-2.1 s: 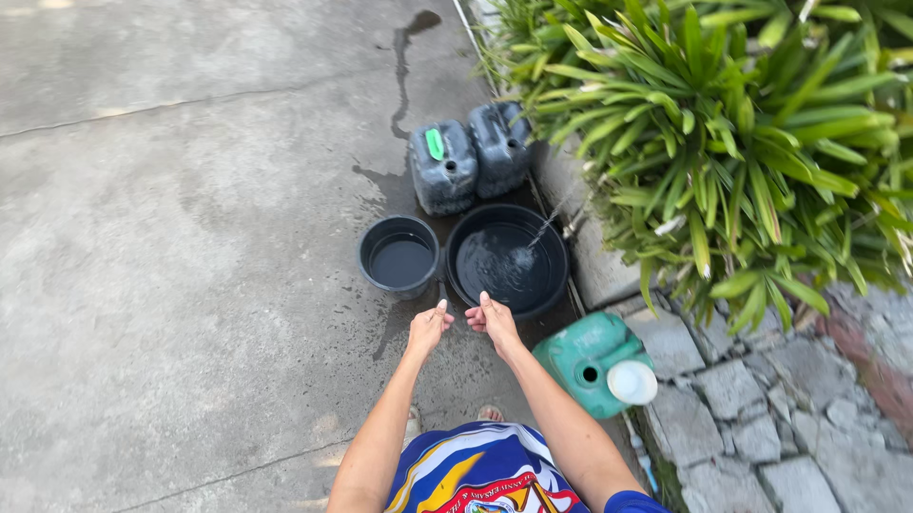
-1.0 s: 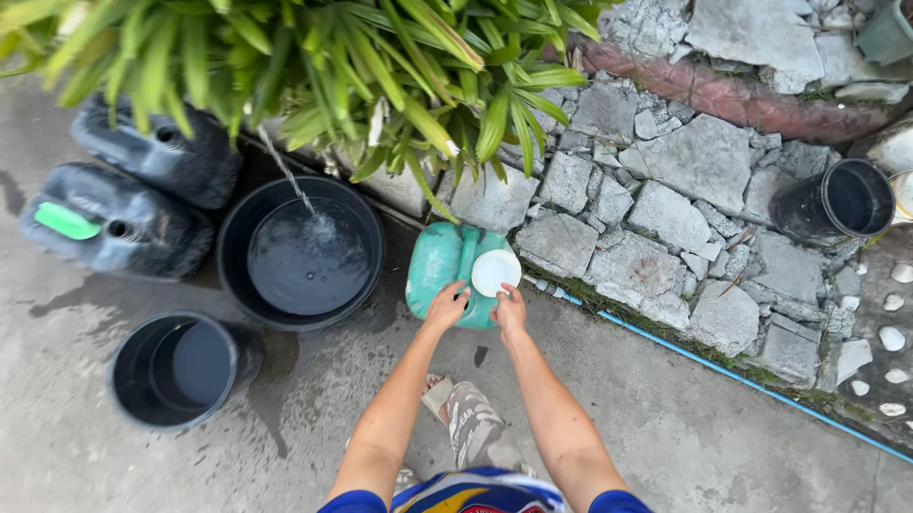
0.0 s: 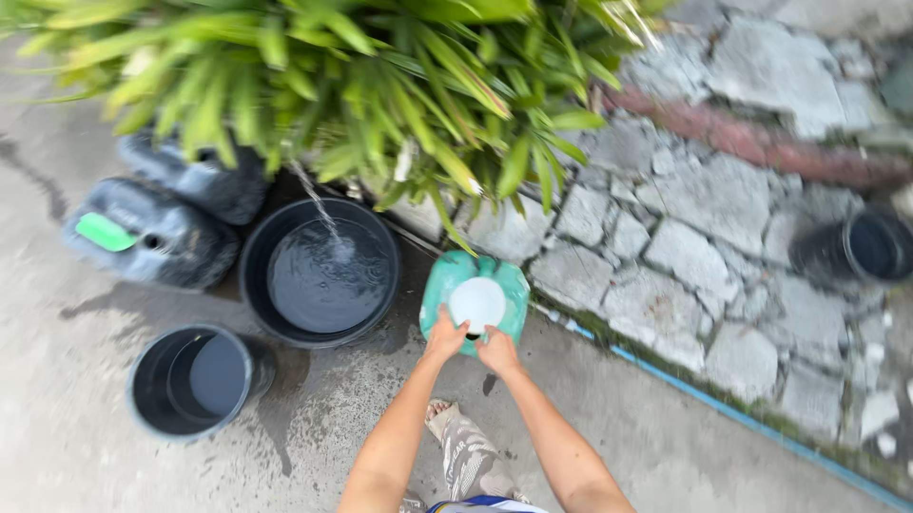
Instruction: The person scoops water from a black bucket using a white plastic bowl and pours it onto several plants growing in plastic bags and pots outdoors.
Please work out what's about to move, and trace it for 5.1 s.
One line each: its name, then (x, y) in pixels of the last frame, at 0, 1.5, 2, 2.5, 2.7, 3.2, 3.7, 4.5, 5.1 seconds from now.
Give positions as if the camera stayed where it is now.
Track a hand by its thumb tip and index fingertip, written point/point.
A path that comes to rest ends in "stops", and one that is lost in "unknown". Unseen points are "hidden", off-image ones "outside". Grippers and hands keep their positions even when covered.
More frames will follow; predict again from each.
white plastic bowl: (476, 304) (216, 358) (222, 355) (212, 359) (177, 367) (37, 433) outside outside outside
black bucket: (195, 380) (195, 380) (195, 380) (202, 382) (176, 394) outside outside outside outside
left hand: (471, 319)/(440, 299) (183, 403)/(170, 412) (198, 400)/(186, 403) (204, 423)/(199, 412) (179, 436)/(177, 426) outside outside outside outside
right hand: (475, 338)/(485, 321) (227, 344)/(238, 355) (227, 340)/(244, 335) (215, 345)/(224, 345) (178, 354)/(191, 350) (21, 410)/(59, 392) outside outside outside

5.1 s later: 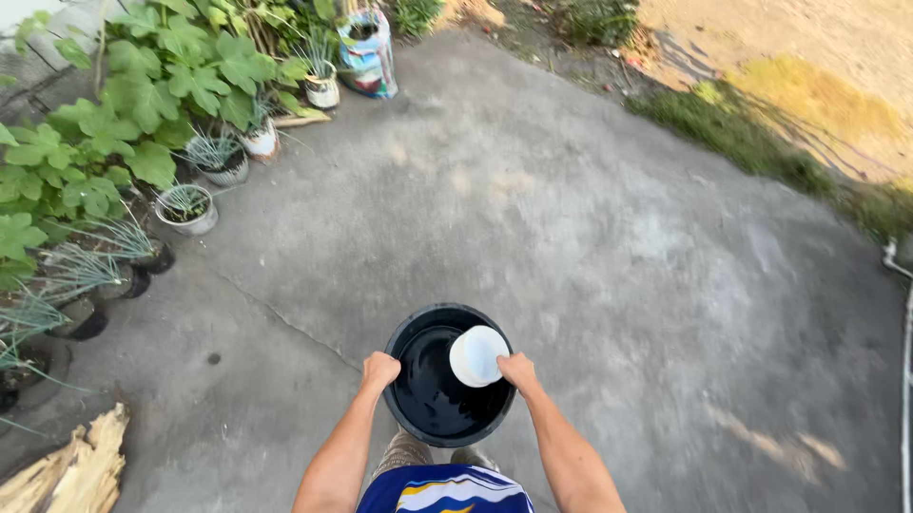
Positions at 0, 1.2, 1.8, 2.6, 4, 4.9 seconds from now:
white plastic bowl: (479, 356) (433, 109) (418, 84) (414, 111) (396, 83) outside
black bucket: (448, 375) (413, 110) (405, 88) (402, 115) (404, 101) (404, 101)
left hand: (395, 352)/(392, 354) (377, 107)/(377, 116) (374, 86)/(373, 93) (374, 115)/(372, 121) (388, 79)/(375, 78) outside
right hand: (494, 347)/(505, 352) (444, 100)/(451, 113) (426, 74)/(432, 84) (423, 103)/(427, 108) (406, 78)/(402, 76) outside

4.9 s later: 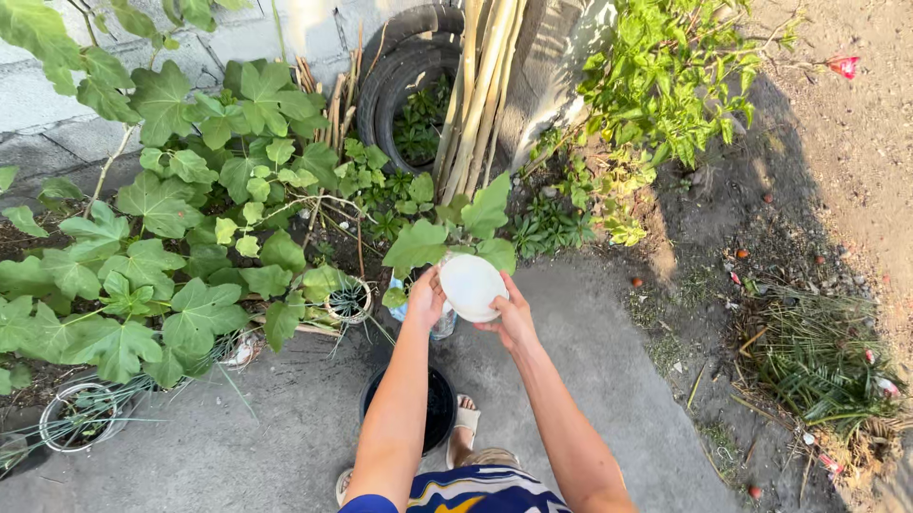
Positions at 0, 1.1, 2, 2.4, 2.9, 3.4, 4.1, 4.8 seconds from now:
white plastic bowl: (472, 286) (472, 246) (475, 230) (473, 225) (472, 215) (478, 212) (480, 213) (482, 189)
left hand: (431, 260)/(445, 255) (435, 218)/(447, 219) (430, 205)/(438, 206) (425, 203)/(437, 204) (408, 214)/(414, 221) (411, 217)/(414, 221) (407, 221)/(408, 227) (402, 228)/(405, 234)
right hand: (494, 302)/(501, 270) (482, 249)/(501, 231) (477, 230)/(501, 214) (472, 226)/(497, 210) (469, 218)/(493, 198) (470, 219)/(500, 195) (467, 227)/(495, 197) (461, 218)/(496, 186)

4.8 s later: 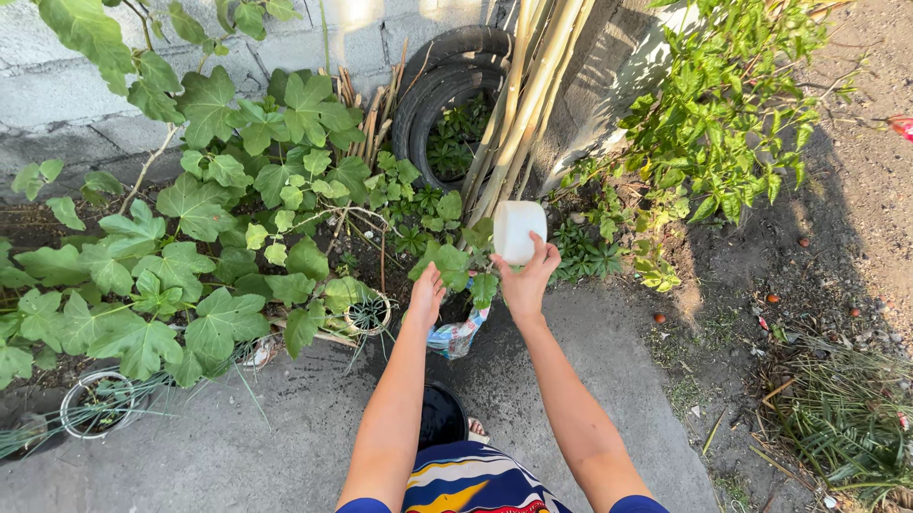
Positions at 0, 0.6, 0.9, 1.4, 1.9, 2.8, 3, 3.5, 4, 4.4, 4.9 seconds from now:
white plastic bowl: (519, 232) (475, 353) (456, 400) (434, 431) (442, 407) (465, 427) (487, 405) (522, 329) (513, 304) (515, 298) (524, 292)
left hand: (432, 259)/(433, 262) (416, 328)/(418, 333) (414, 372)/(413, 372) (420, 418)/(409, 408) (422, 407)/(407, 393) (418, 403)/(403, 388) (430, 385)/(416, 371) (446, 347)/(433, 337) (441, 315)/(427, 305) stops
right hand: (495, 259)/(534, 231) (494, 351)/(494, 344) (467, 397)/(481, 386) (422, 437)/(451, 409) (428, 425)/(445, 398) (474, 447)/(486, 421) (498, 431)/(507, 403) (540, 353)/(551, 333) (530, 321)/(545, 304) (533, 312)/(549, 297) (541, 305)/(558, 290)

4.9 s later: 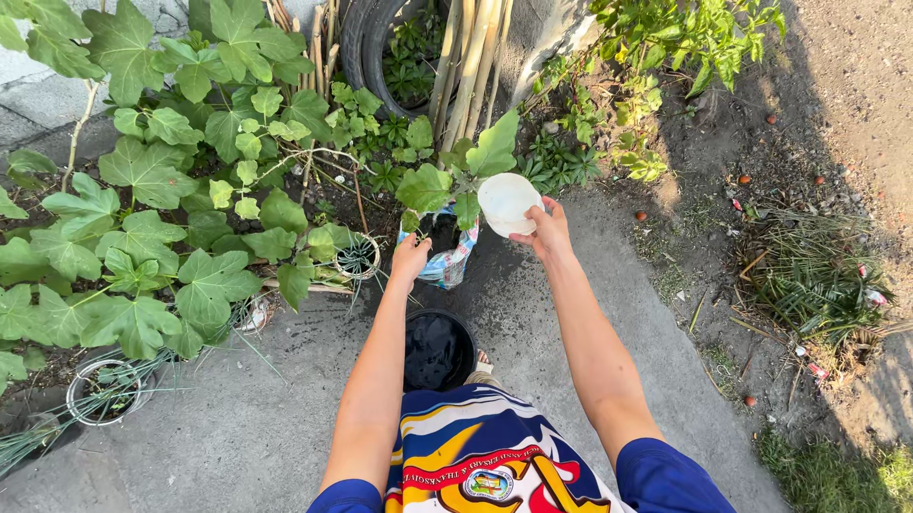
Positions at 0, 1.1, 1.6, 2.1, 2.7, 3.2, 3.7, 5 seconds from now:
white plastic bowl: (509, 205) (535, 179) (514, 209) (490, 218) (523, 191) (514, 182) (498, 192) (508, 160)
left hand: (429, 238)/(413, 231) (436, 234)/(419, 228) (437, 230)/(421, 224) (425, 231)/(412, 228) (429, 232)/(416, 229) (417, 227)/(406, 225) (417, 224)/(407, 224) (431, 218)/(420, 219)
right hand: (529, 214)/(543, 198) (547, 186)/(568, 179) (524, 215)/(545, 201) (500, 221)/(519, 205) (525, 197)/(554, 181) (517, 187)/(546, 172) (498, 199)/(526, 180) (491, 188)/(524, 150)

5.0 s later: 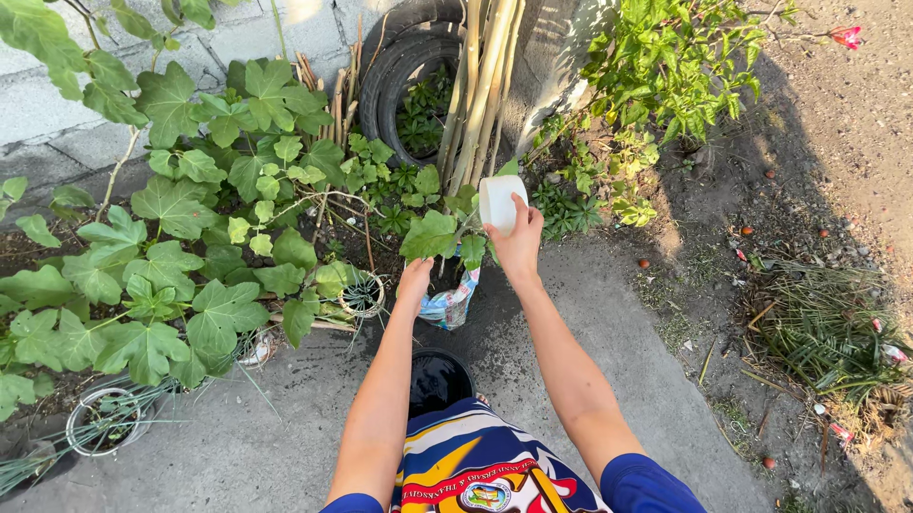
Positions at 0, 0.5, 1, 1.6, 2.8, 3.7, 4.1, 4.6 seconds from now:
white plastic bowl: (502, 202) (482, 207) (450, 359) (436, 392) (434, 389) (409, 298) (396, 294) (398, 290)
left hand: (431, 257)/(422, 257) (415, 281)/(410, 278) (403, 369)/(396, 366) (417, 395)/(405, 385) (375, 383)/(361, 366) (329, 307)/(316, 295) (326, 288)/(314, 277) (325, 286)/(314, 274)
right hand: (487, 228)/(517, 193) (491, 223)/(519, 205) (460, 365)/(481, 351) (425, 402)/(443, 371) (449, 407)/(447, 380) (428, 311)/(439, 294) (414, 302)/(429, 286) (416, 300)/(432, 283)

